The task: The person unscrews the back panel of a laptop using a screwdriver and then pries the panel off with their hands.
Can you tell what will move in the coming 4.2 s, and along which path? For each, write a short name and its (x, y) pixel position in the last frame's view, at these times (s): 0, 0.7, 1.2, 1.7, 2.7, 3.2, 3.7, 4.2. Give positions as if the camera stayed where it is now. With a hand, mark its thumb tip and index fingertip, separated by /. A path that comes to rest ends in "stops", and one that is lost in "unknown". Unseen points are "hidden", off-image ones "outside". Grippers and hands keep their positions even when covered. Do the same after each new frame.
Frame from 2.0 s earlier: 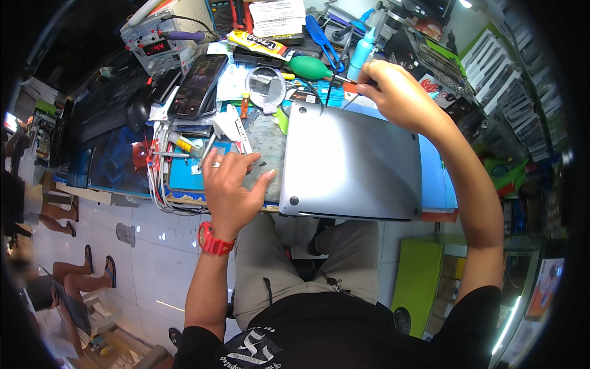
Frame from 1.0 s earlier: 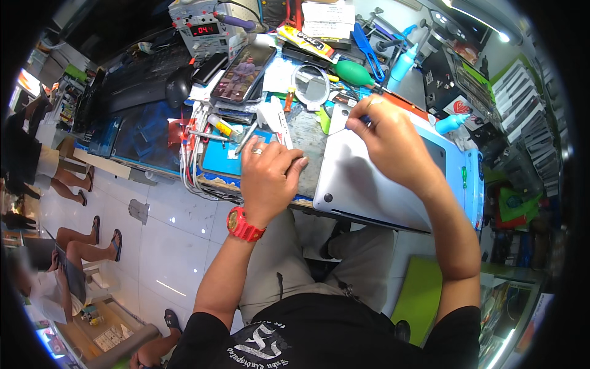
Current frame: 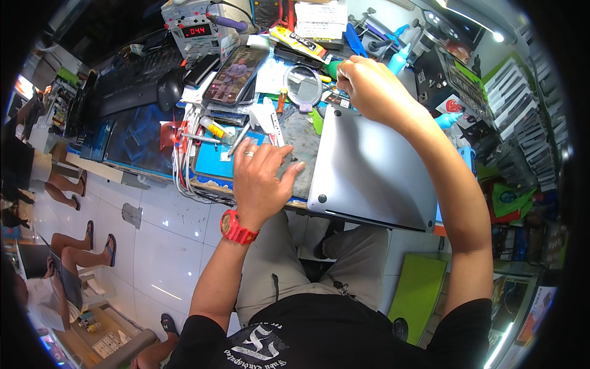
right hand: (344, 83)/(346, 79) (346, 83)/(348, 79) (346, 85)/(348, 83) (338, 82)/(344, 77) (341, 83)/(345, 79) (343, 77)/(344, 75) (348, 75)/(358, 73) (352, 76)/(360, 75)

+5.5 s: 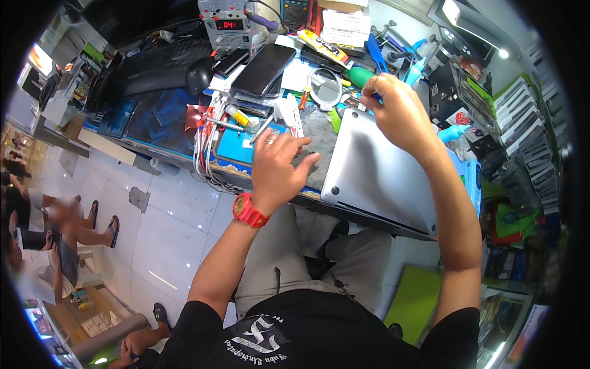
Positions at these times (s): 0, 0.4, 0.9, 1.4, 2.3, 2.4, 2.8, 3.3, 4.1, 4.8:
silver laptop: (382, 173) (382, 173) (382, 173) (382, 173) (382, 173) (382, 173) (382, 173) (382, 173) (394, 158) (322, 257)
blue-handled screwdriver: (376, 98) (403, 107) (480, 160) (461, 197) (458, 201) stops
left hand: (315, 155)/(308, 144) (343, 117)/(339, 109) (348, 105)/(341, 102) (303, 142)/(297, 142) (307, 141)/(306, 142) (303, 143)/(303, 141) (322, 158)/(318, 150) (344, 199)/(327, 192) (372, 169)/(375, 179) (336, 203)/(325, 203)
right hand: (365, 100)/(370, 97) (395, 107)/(399, 105) (483, 162)/(482, 164) (460, 196)/(463, 193) (467, 290)/(459, 278) unknown

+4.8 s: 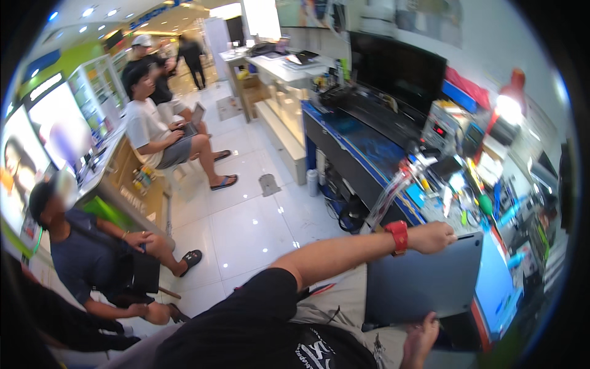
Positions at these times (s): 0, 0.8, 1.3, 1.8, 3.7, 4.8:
silver laptop: (424, 280) (375, 319) (382, 322) (378, 327) (367, 326) (365, 328)
left hand: (456, 239)/(446, 244) (408, 308)/(400, 306) (390, 296)/(390, 292) (390, 299)/(383, 299) (405, 311)/(397, 309) (397, 312)/(390, 309)
right hand: (436, 313)/(431, 308) (387, 332)/(381, 334) (401, 302)/(403, 306) (399, 306)/(398, 312) (404, 311)/(407, 310) (405, 305)/(404, 311)

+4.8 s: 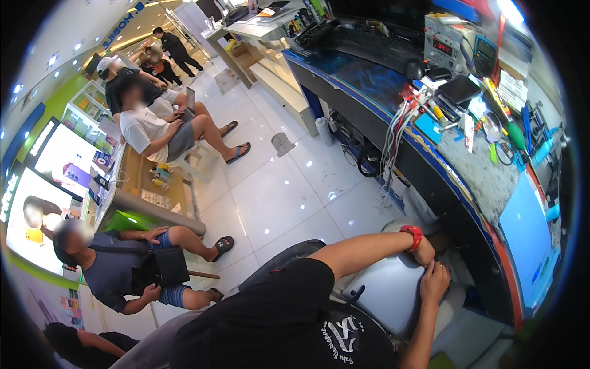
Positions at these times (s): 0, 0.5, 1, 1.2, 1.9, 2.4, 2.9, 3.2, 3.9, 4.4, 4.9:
silver laptop: (392, 290) (383, 291) (380, 294) (383, 294) (400, 291) (396, 294) (393, 298) (392, 298) (398, 289) (429, 276) (425, 294)
left hand: (427, 268)/(420, 264) (421, 271)/(414, 270) (420, 274)/(413, 272) (420, 274)/(413, 272) (418, 272)/(418, 264) (420, 265)/(414, 264) (417, 268)/(409, 268) (417, 268)/(410, 268) (430, 268)/(419, 266) (429, 226)/(419, 236) (378, 290)/(383, 300)
right hand: (434, 261)/(434, 268) (425, 264)/(424, 272) (425, 267)/(424, 276) (427, 266)/(424, 278) (429, 268)/(431, 273) (425, 265)/(426, 274) (422, 267)/(421, 276) (422, 266)/(421, 276) (424, 322)/(432, 322) (423, 311)/(427, 301) (452, 277)/(452, 273)

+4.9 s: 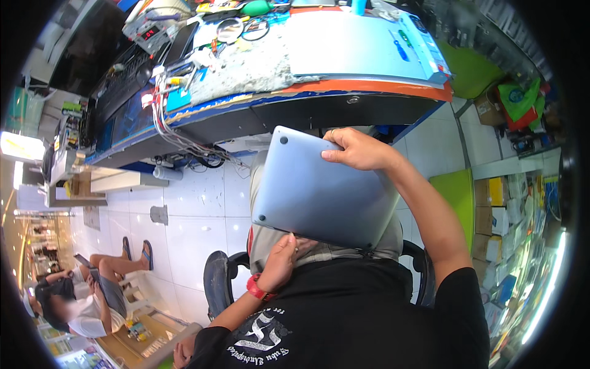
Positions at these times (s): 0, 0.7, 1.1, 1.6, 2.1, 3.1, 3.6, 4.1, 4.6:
silver laptop: (324, 191) (319, 206) (322, 208) (319, 205) (320, 206) (321, 209) (322, 206) (319, 200) (317, 193)
left hand: (290, 234)/(307, 233) (310, 186)/(302, 171) (315, 188)/(308, 173) (309, 178)/(307, 174) (314, 174)/(312, 171) (316, 180)/(315, 173) (325, 165)/(320, 163) (320, 163)/(314, 159) (314, 158)/(309, 155)
right hand: (321, 156)/(323, 152) (315, 183)/(318, 169) (325, 187)/(329, 171) (327, 192)/(329, 178) (328, 174)/(329, 172) (331, 175)/(331, 173) (324, 163)/(329, 161) (321, 159)/(325, 156) (314, 154)/(318, 152)

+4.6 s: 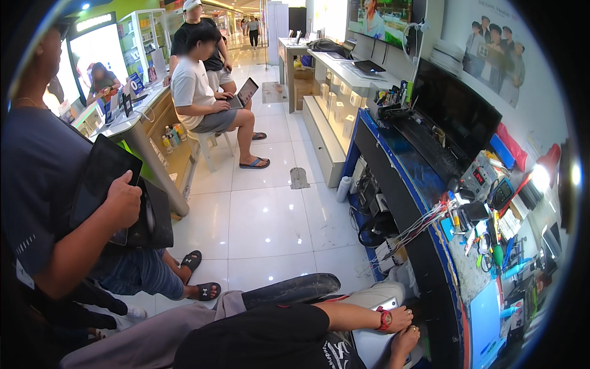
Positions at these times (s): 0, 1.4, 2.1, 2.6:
silver laptop: (375, 337) (373, 335) (372, 338) (421, 334)
left hand: (403, 327)/(404, 323) (401, 324)/(401, 320) (370, 308)/(363, 298) (424, 297)/(418, 295)
right hand: (407, 327)/(408, 329) (405, 323)/(405, 326) (379, 366)/outside (426, 368)/outside

